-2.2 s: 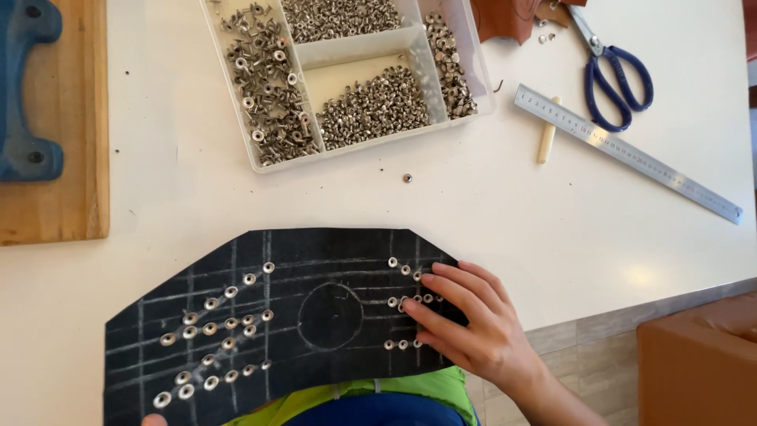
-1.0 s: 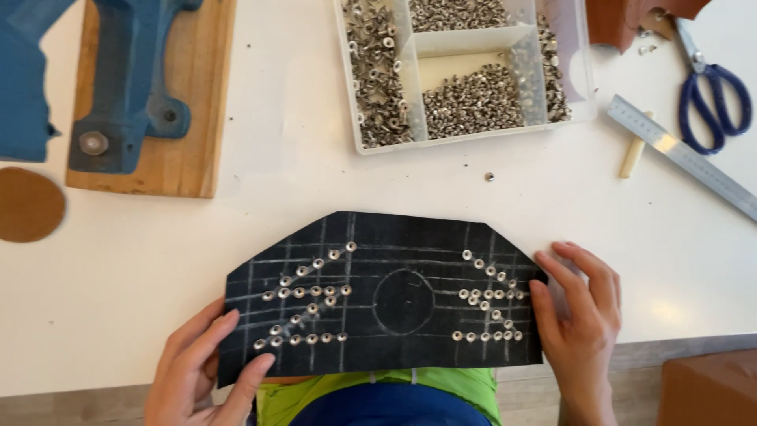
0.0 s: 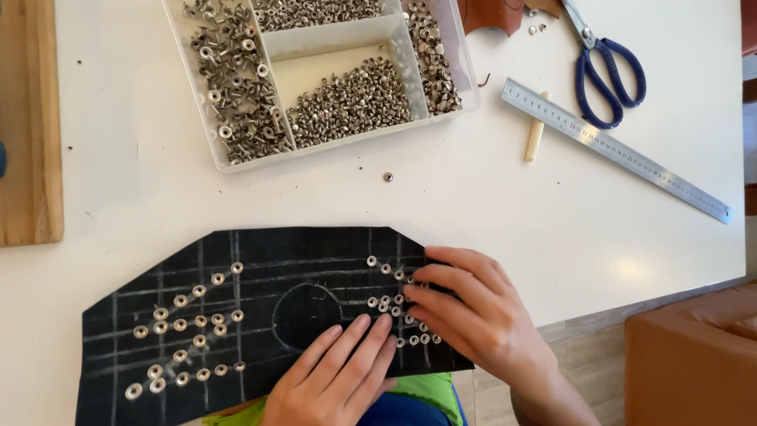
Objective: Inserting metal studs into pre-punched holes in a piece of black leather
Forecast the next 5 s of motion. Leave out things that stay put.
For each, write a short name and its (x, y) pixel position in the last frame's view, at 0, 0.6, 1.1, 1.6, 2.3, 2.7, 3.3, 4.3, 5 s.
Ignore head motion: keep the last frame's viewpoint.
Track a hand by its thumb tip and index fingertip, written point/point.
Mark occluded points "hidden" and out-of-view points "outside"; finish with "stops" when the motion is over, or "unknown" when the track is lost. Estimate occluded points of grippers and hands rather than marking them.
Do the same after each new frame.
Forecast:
left hand: (404, 380)/(396, 337) (398, 372)/(398, 340) (389, 374)/(397, 344) (401, 382)/(397, 342) (412, 387)/(397, 339) (412, 386)/(394, 339) (410, 384)/(397, 339) (414, 384)/(394, 316) (419, 382)/(391, 318)
right hand: (410, 308)/(410, 289) (400, 300)/(392, 293) (390, 299)/(402, 300) (385, 303)/(401, 304) (394, 307)/(399, 299) (407, 306)/(398, 292) (389, 317)/(396, 304) (385, 312)/(383, 298) (381, 299)/(381, 287)

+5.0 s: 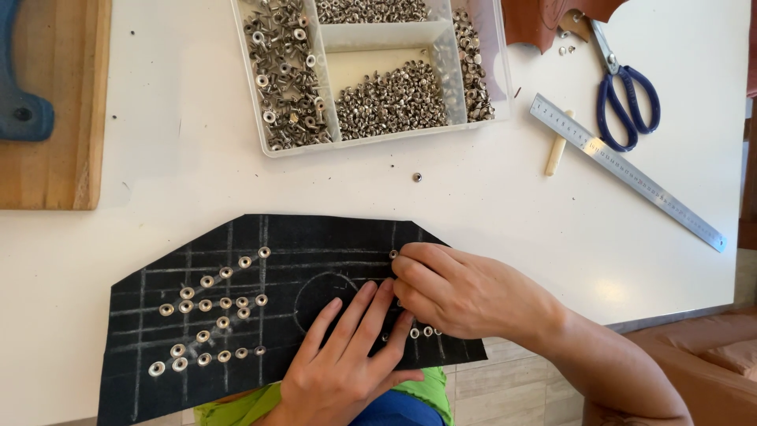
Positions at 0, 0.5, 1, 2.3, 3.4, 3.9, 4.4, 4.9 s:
black studded leather piece: (296, 305) (296, 305) (298, 306) (444, 355) (430, 391) (420, 372) (420, 373) (421, 340)
left hand: (433, 375)/(409, 311) (434, 374)/(412, 309) (437, 374)/(418, 308) outside/(391, 370) outside/(433, 363) outside/(421, 391) outside/(421, 411) (433, 390)/(403, 360)
right hand: (405, 291)/(403, 279) (417, 297)/(405, 281) (413, 305)/(411, 281) (450, 417)/outside outside/(613, 316) outside/(508, 360) (463, 425)/(493, 353) (467, 409)/(466, 299)

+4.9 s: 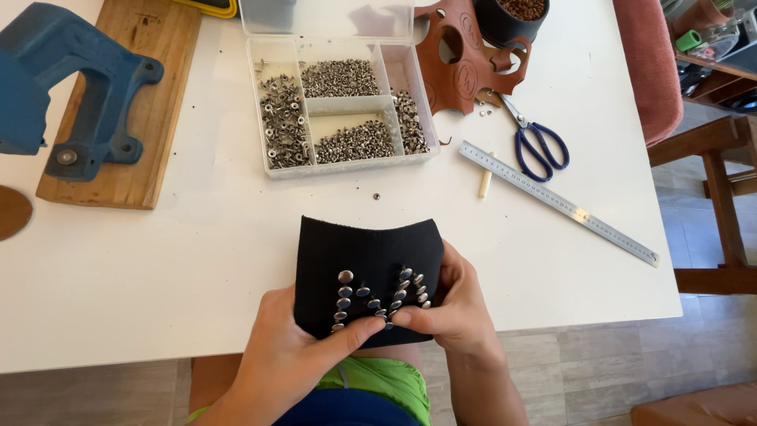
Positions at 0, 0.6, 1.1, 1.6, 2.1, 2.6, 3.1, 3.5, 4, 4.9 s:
black studded leather piece: (368, 282) (373, 288) (374, 298) (354, 318) (373, 320) (403, 323) (419, 304) (379, 289) (365, 280) (345, 277)
left hand: (377, 319)/(358, 303) (378, 335)/(367, 316) (376, 333)/(371, 310) (372, 345)/(344, 355) (395, 391)/(373, 299) (372, 343)/(401, 336) (402, 296)/(398, 280) (369, 278)/(375, 277) (374, 280)/(376, 255) (344, 270)/(354, 268)
right hand: (395, 319)/(398, 255) (412, 331)/(407, 261) (412, 329)/(398, 269) (414, 332)/(457, 238) (403, 325)/(413, 310) (443, 326)/(423, 317) (435, 286)/(428, 297) (401, 279)/(405, 282) (384, 266)/(392, 269) (367, 253)/(367, 254)

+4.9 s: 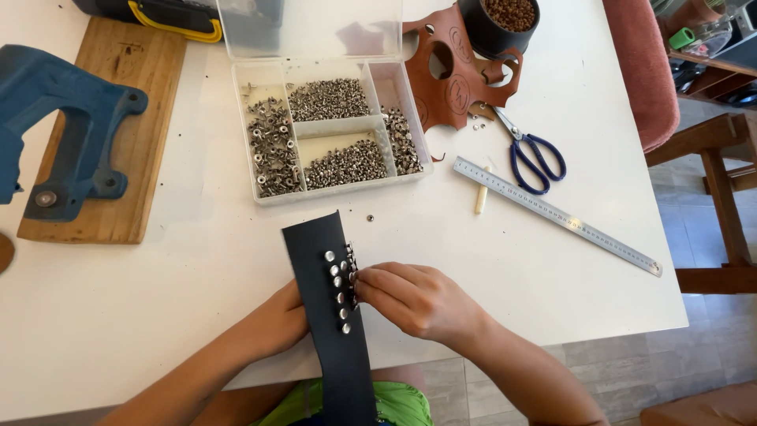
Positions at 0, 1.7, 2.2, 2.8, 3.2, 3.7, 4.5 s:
black studded leather piece: (334, 310) (310, 316) (279, 318) (288, 303) (315, 318) (305, 303) (302, 333)
silver metal stud: hidden hidden hidden (216, 370) (203, 300) (216, 274) (216, 274)
left hand: (335, 298)/(345, 295) outside (106, 376)/(129, 365) (196, 356)/(195, 361) (191, 290)/(181, 294) (218, 292)/(199, 279) (198, 362)/(202, 357)
right hand: (354, 286)/(355, 287) (315, 337)/(330, 339) (327, 334)/(346, 328) (377, 245)/(367, 231) (401, 313)/(409, 269) (403, 303)/(404, 260) (445, 315)/(444, 317)

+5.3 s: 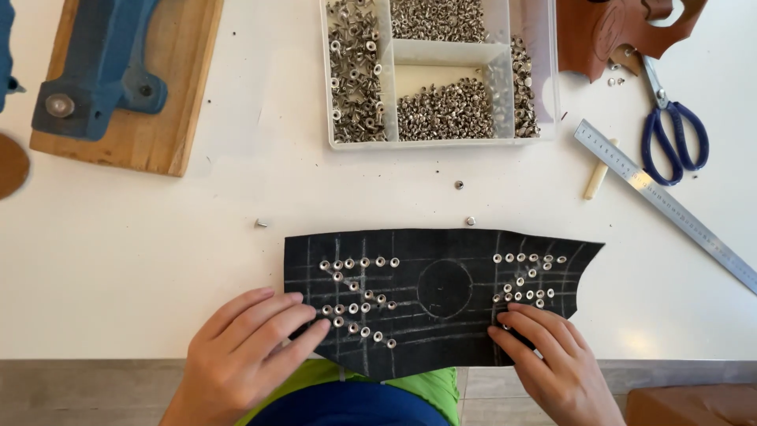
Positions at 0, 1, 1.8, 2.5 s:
left hand: (316, 325)/(330, 325) (399, 385)/(375, 312) stops
right hand: (509, 347)/(492, 328) (491, 371)/(480, 332) (496, 364)/(480, 333) (492, 365)/(480, 332)

